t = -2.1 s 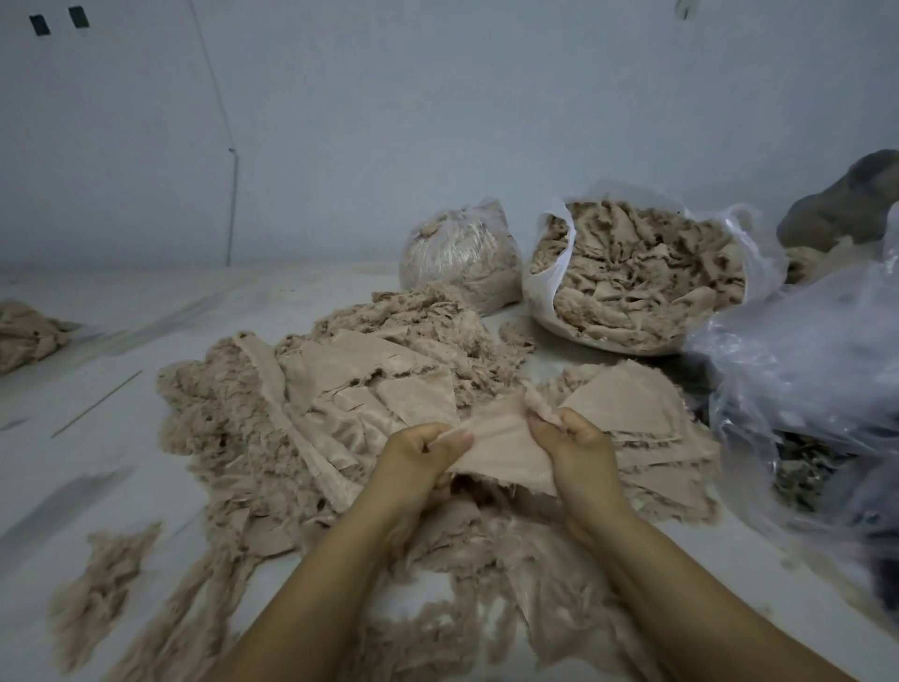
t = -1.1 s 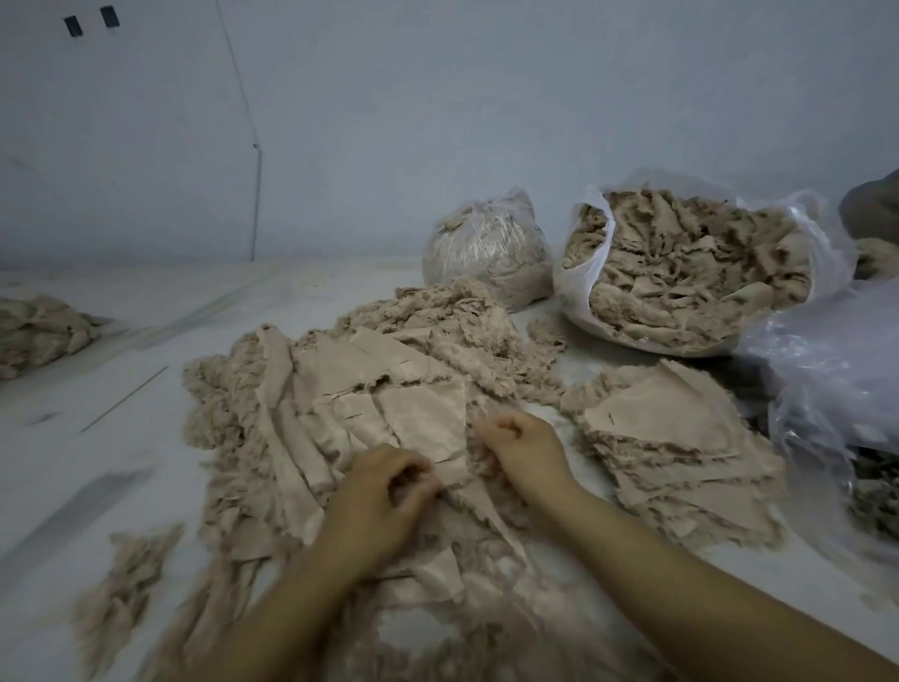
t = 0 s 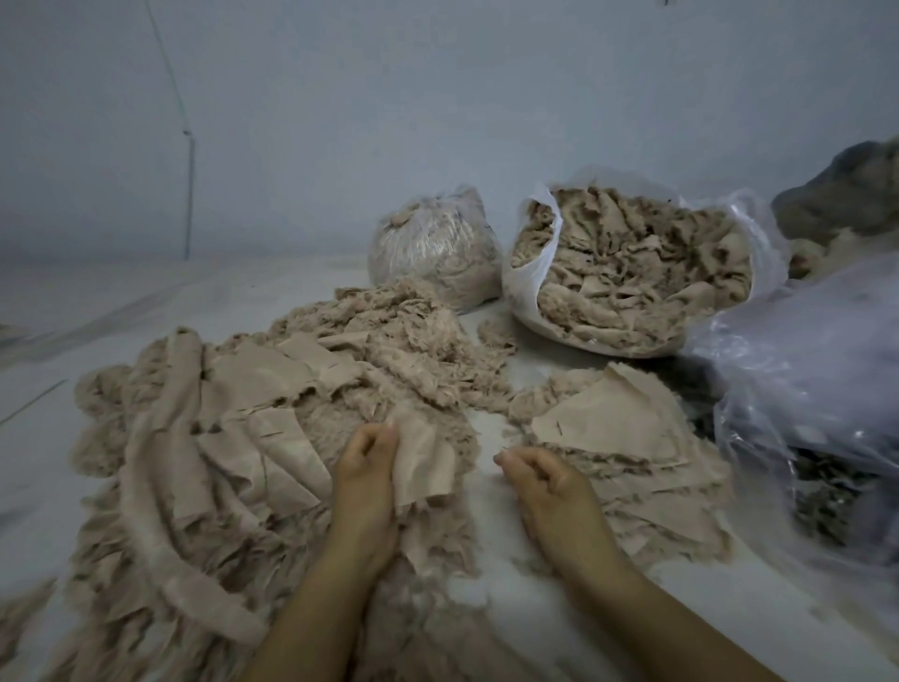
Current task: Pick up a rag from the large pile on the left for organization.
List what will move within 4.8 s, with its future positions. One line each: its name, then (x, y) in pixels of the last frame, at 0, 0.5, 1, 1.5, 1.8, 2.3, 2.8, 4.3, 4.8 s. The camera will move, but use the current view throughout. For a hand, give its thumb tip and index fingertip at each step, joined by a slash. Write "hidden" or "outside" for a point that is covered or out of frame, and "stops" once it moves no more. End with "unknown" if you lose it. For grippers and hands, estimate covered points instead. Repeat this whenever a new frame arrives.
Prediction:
large beige cut fabric sheet: (246, 436) (246, 436) (230, 423) (213, 432) (160, 353) (217, 561) (204, 512) (227, 492) (219, 490)
beige rag piece: (419, 457) (547, 436) (586, 434) stops
beige rag piece: hidden hidden hidden hidden hidden (410, 531) (410, 531) (492, 526) (505, 467)
left hand: (392, 424)/(407, 435) (427, 437)/(411, 447) (287, 448)/(243, 417) (169, 388)/(177, 402) (59, 248)/(85, 258) (231, 627)/(168, 543) (391, 471)/(413, 424) (491, 448)/(494, 468) (477, 417)/(492, 421)
right hand: (498, 447)/(487, 467) (571, 382)/(580, 384) (368, 407)/(367, 436) (291, 332)/(293, 340) (379, 258)/(371, 256) outside/(390, 649) (468, 497)/(461, 512) (481, 491)/(477, 521) (502, 474)/(495, 462)

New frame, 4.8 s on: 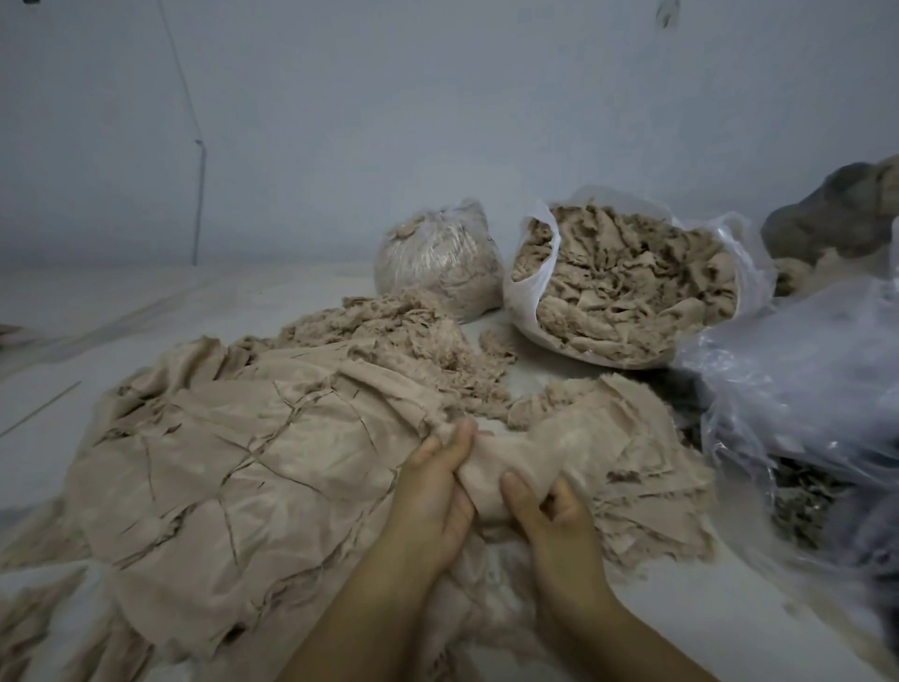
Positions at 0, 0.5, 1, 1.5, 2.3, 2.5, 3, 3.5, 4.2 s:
large beige cut fabric sheet: (246, 485) (246, 485) (246, 485) (248, 488) (215, 489) stops
beige rag piece: (503, 471) (485, 492) (577, 412) (604, 421) stops
beige rag piece: hidden hidden hidden (428, 524) (454, 498) (445, 508) (460, 501) (445, 509) (372, 475)
left hand: (478, 424)/(491, 428) (430, 413)/(452, 428) (447, 446)/(456, 486) (415, 469)/(432, 443) (431, 452)/(430, 471) (403, 439)/(414, 458) (427, 430)/(436, 456) (440, 421)/(457, 454) (368, 415)/(373, 423)
right hand: (500, 477)/(494, 466) (517, 463)/(503, 475) (583, 370)/(585, 370) (421, 501)/(459, 522) (474, 469)/(490, 495) (476, 478)/(482, 496) (488, 463)/(484, 482) (462, 478)/(460, 491) (454, 479)/(443, 481)

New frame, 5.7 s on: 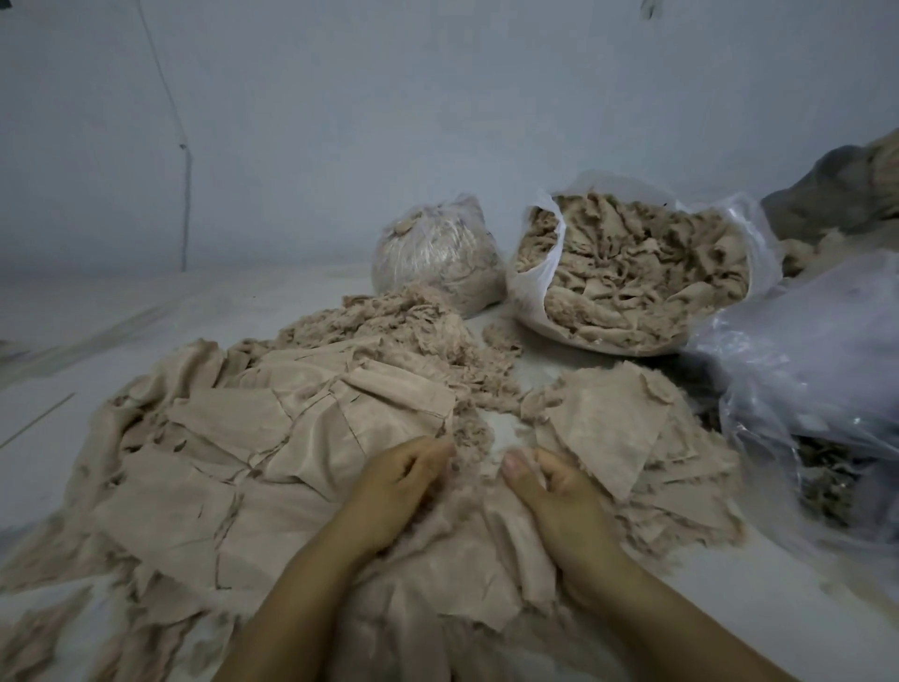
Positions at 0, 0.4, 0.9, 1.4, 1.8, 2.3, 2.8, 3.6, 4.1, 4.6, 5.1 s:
beige rag piece: (517, 541) (515, 502) (496, 530) (496, 500) (495, 455) (582, 401) (591, 408) stops
frayed beige fabric scrap: hidden hidden hidden hidden hidden hidden (414, 550) (469, 544) (444, 530) (535, 502) hidden
beige rag piece: hidden hidden hidden hidden hidden hidden hidden hidden hidden (326, 629) (417, 503)
left hand: (457, 441)/(455, 475) (493, 462)/(498, 469) (488, 461)/(488, 483) (412, 428)/(417, 454) (478, 446)/(499, 468) (427, 435)/(445, 463) (376, 540)/(380, 554) (380, 497)/(371, 540) (418, 468)/(394, 502) (419, 605)/(389, 619) (411, 450)/(428, 449)
right hand: (502, 450)/(511, 487) (530, 434)/(515, 453) (499, 452)/(495, 455) (522, 439)/(512, 447) (521, 444)/(515, 433) (599, 360)/(605, 350) (446, 529)/(468, 552) (503, 436)/(515, 483) (424, 511)/(436, 505) (523, 451)/(524, 448) (419, 478)/(448, 491)

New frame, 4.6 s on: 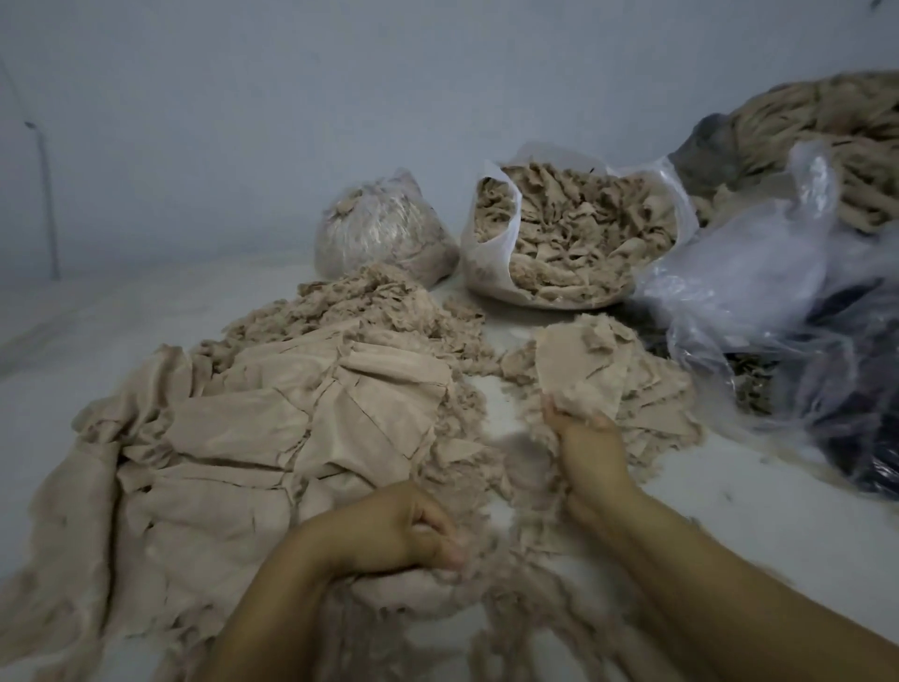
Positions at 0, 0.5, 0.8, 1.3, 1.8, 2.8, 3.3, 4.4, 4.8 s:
beige rag piece: (407, 586) (459, 461) (452, 478) (523, 469) (551, 459) (606, 342) stops
beige rag piece: hidden hidden hidden hidden (378, 521) (420, 489) (470, 467) (505, 421) (514, 435)
left hand: (473, 549)/(457, 565) (433, 418)/(446, 415) (392, 431)/(403, 415) (493, 402)/(507, 410) (517, 378)/(529, 406) (394, 427)/(390, 450) (432, 412)/(416, 444) (458, 455)/(445, 474) (513, 431)/(522, 410)
right hand: (531, 401)/(529, 399) (459, 438)/(476, 447) (487, 426)/(503, 479) (539, 422)/(523, 457) (518, 405)/(515, 428) (481, 519)/(498, 515) (473, 429)/(476, 457) (513, 379)/(516, 412) (493, 385)/(467, 399)

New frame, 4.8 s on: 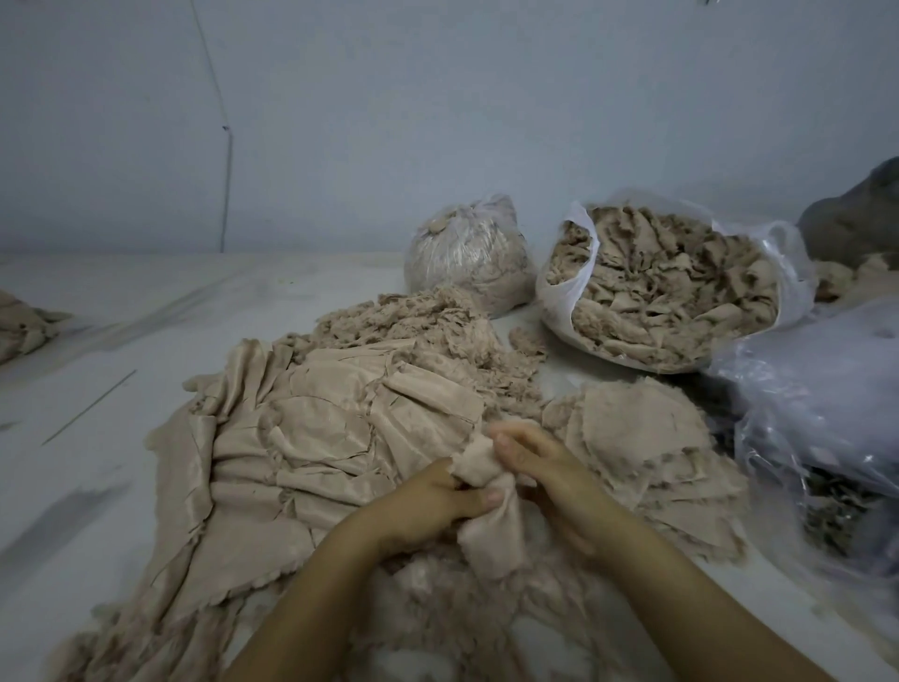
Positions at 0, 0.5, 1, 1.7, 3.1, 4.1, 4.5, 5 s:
large beige cut fabric sheet: (309, 450) (309, 450) (309, 450) (309, 450) (309, 450) (309, 450) (319, 451) (333, 498)
beige rag piece: (492, 499) (500, 502) (523, 467) (622, 417) (639, 419) stops
left hand: (506, 491)/(524, 472) (490, 466)/(473, 496) (496, 451)/(502, 474) (448, 459)/(445, 490) (345, 600)/(392, 637) (418, 496)/(435, 486) (342, 451)/(337, 457) (375, 563)/(338, 581)
right hand: (492, 443)/(477, 445) (489, 458)/(479, 465) (529, 430)/(515, 436) (641, 372)/(671, 373) (512, 672)/(579, 671) (481, 523)/(503, 543) (450, 397)/(456, 426) (519, 471)/(529, 495)

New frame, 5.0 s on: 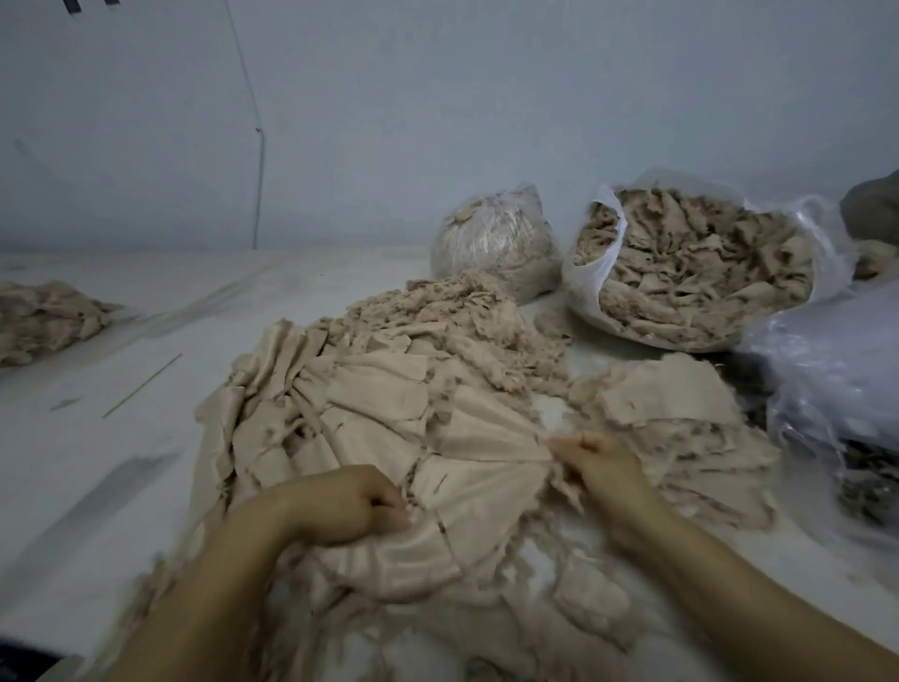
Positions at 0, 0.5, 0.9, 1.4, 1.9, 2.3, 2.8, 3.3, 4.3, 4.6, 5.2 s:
large beige cut fabric sheet: (372, 457) (363, 450) (354, 451) (340, 451) stops
beige rag piece: hidden hidden (512, 457) (551, 476) (550, 483) (566, 495) (559, 478) (610, 428) (661, 396) stops
left hand: (411, 521)/(378, 534) (464, 420)/(472, 398) (469, 415)/(474, 391) (527, 392)/(527, 407) (527, 407)/(558, 436) (512, 414)/(518, 444) (525, 415)/(534, 435) (531, 430)/(536, 455) (471, 410)/(478, 430) (534, 435)/(531, 457) (522, 430)/(524, 456)
right hand: (549, 441)/(559, 462) (509, 434)/(518, 447) (548, 473)/(559, 464) (569, 463)/(574, 429) (561, 452)/(547, 446) (569, 458)/(556, 461) (575, 450)/(564, 449) (611, 386)/(606, 411) (554, 431)/(557, 441) (571, 425)/(561, 424) (559, 413)/(556, 433)

